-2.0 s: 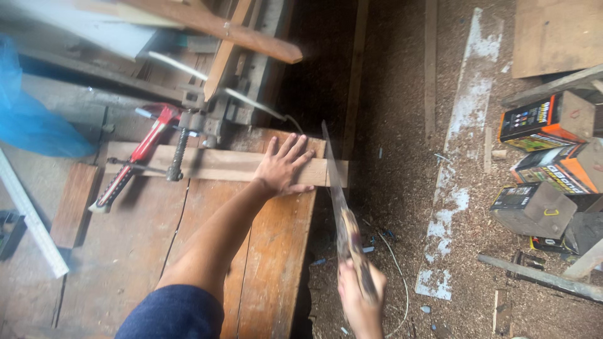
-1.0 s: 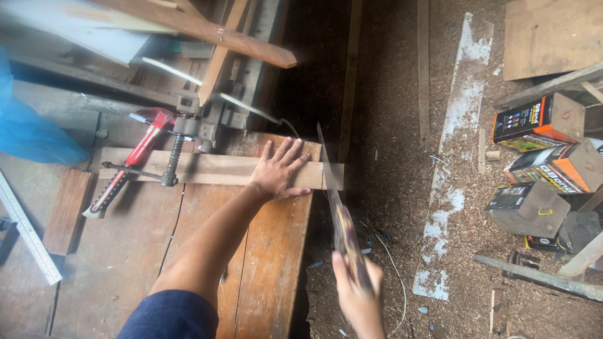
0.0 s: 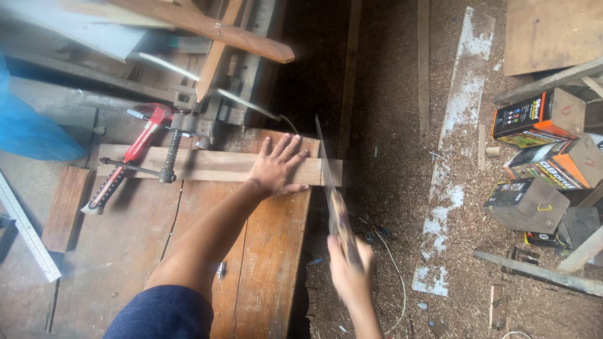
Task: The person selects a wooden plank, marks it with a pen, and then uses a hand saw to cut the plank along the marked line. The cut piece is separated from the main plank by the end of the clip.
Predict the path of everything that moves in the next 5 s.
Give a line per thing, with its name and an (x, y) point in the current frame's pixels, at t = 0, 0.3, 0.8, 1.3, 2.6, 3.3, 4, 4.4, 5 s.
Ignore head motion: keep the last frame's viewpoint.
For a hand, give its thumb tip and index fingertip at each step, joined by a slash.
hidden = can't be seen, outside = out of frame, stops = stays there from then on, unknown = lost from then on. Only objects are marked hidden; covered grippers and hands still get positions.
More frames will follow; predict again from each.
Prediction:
hand saw with wooden handle: (334, 196) (337, 220) (337, 190) (336, 176) (340, 205) (338, 185) (339, 196) (342, 194) (341, 183)
left hand: (310, 191)/(308, 150) (310, 188)/(308, 147) (313, 190)/(311, 149) (313, 191)/(311, 148) (297, 163)/(286, 157) (295, 162)/(289, 151) (299, 161)/(288, 154) stops
right hand: (332, 242)/(329, 250) (335, 256)/(330, 265) (335, 241)/(331, 252) (332, 214)/(330, 223) (339, 253)/(337, 264) (340, 223)/(338, 229) (338, 232)/(335, 241) (341, 230)/(337, 238) (340, 206)/(338, 215)

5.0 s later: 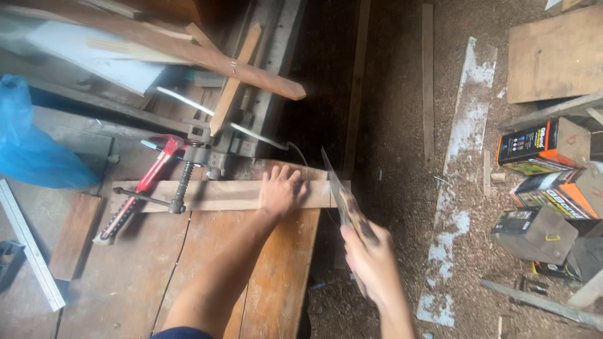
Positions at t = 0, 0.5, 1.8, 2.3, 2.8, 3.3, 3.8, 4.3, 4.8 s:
hand saw with wooden handle: (344, 202) (343, 207) (335, 210) (334, 209) (332, 212) (336, 216) (335, 199) (341, 222) (344, 230)
long pale wooden plank: (231, 195) (228, 187) (226, 189) (224, 184) (223, 186) (224, 188) (223, 184) (225, 188) (228, 185)
right hand: (344, 223)/(342, 232) (343, 256)/(343, 264) (331, 259)/(334, 269) (334, 266)/(336, 274) (331, 266)/(330, 275) (335, 262)/(334, 273) (338, 247)/(338, 259) (347, 273)/(345, 282) (344, 279)/(342, 287)

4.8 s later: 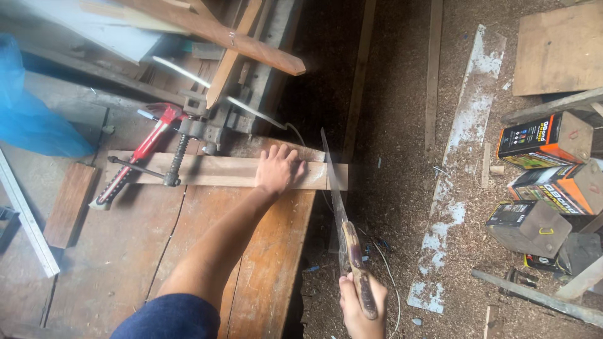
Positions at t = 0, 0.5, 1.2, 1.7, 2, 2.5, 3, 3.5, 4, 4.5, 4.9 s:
hand saw with wooden handle: (343, 222) (336, 218) (332, 194) (336, 211) (333, 184) (335, 190) (334, 192) (334, 191) (333, 209) (334, 224) (333, 196)
right hand: (341, 271)/(339, 279) (331, 268)/(330, 276) (327, 241)/(329, 250) (333, 267)/(332, 278) (329, 230)/(331, 241) (329, 236)/(330, 246) (327, 245)/(330, 258) (330, 245)/(331, 257) (328, 265)/(328, 280) (332, 280)/(330, 289) (332, 258)/(335, 271)

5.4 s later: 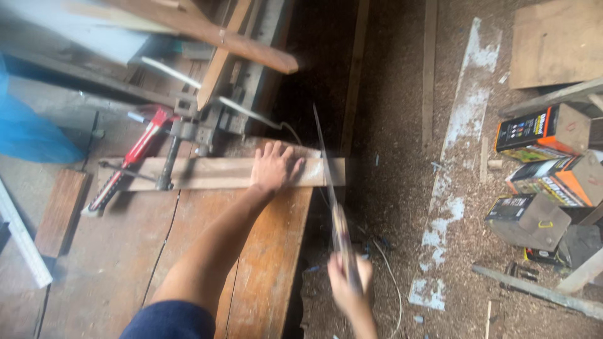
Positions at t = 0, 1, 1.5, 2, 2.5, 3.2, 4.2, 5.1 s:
hand saw with wooden handle: (334, 202) (343, 226) (342, 230) (338, 215) (333, 200) (335, 211) (335, 234) (330, 182)
right hand: (332, 264)/(332, 276) (345, 278)/(344, 289) (337, 281)/(340, 292) (332, 274)/(333, 283) (329, 254)/(329, 265) (332, 274)/(334, 284) (331, 291)/(330, 300) (325, 236)/(327, 247)

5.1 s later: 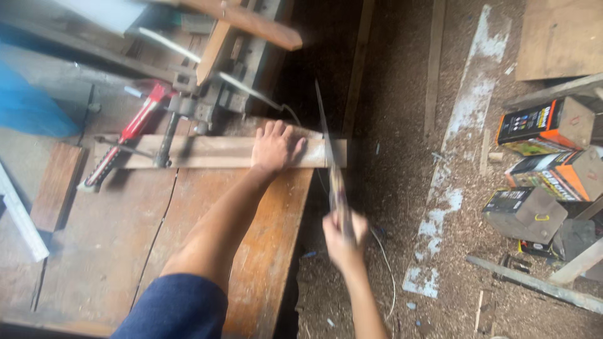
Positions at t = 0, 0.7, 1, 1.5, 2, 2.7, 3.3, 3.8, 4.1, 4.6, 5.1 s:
hand saw with wooden handle: (334, 168) (336, 180) (343, 212) (344, 218) (330, 152) (332, 155) (337, 185) (341, 191) (345, 190) (342, 212) (340, 207)
left hand: (304, 143)/(289, 134) (304, 141)/(290, 132) (304, 141)/(290, 133) (303, 141)/(288, 133) (303, 143)/(289, 138) (301, 143)/(287, 139) (312, 167)/(299, 133) (308, 168)/(296, 124) (307, 164)/(288, 124) (304, 175)/(295, 137) (303, 172)/(286, 135)
right hand: (329, 222)/(331, 233) (332, 232)/(333, 245) (343, 274)/(341, 280) (342, 282)/(341, 289) (328, 194)/(331, 202) (327, 202)/(331, 212) (333, 236)/(334, 242) (334, 249)/(334, 256) (344, 246)/(348, 256) (337, 273)/(339, 280) (333, 265)/(335, 275)

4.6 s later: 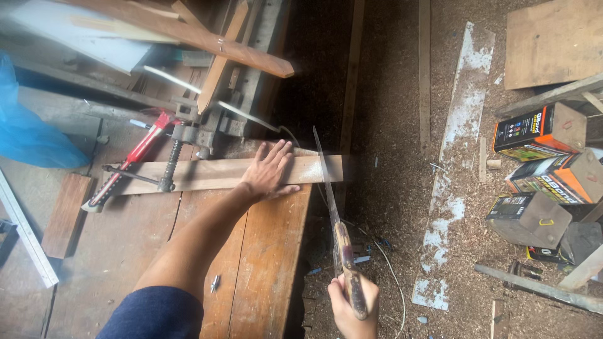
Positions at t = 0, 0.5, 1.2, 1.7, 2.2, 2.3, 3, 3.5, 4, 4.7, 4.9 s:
hand saw with wooden handle: (337, 222) (334, 218) (332, 195) (334, 222) (331, 183) (332, 186) (334, 204) (337, 196) (325, 194) (336, 196) (339, 210)
long pale wooden plank: (222, 174) (222, 171) (220, 168) (219, 169) (220, 166) (219, 171) (218, 166) (220, 162) (214, 166) (224, 161) (228, 162)
left hand: (299, 188)/(290, 151) (299, 184)/(282, 150) (299, 188)/(283, 153) (298, 187)/(287, 152) (299, 185)/(286, 152) (299, 186)/(287, 153) (295, 183)/(295, 156) (295, 183)/(296, 158) (295, 180)/(294, 155) (269, 147)/(250, 134) (268, 148)/(249, 134)
right hand: (334, 283)/(336, 290) (329, 275)/(332, 285) (330, 247)/(332, 260) (332, 277)/(333, 288) (333, 234)/(335, 243) (335, 231)/(338, 240) (336, 253)/(339, 265) (337, 245)/(340, 258) (326, 248)/(333, 259) (334, 256)/(340, 266) (336, 260)/(341, 268)

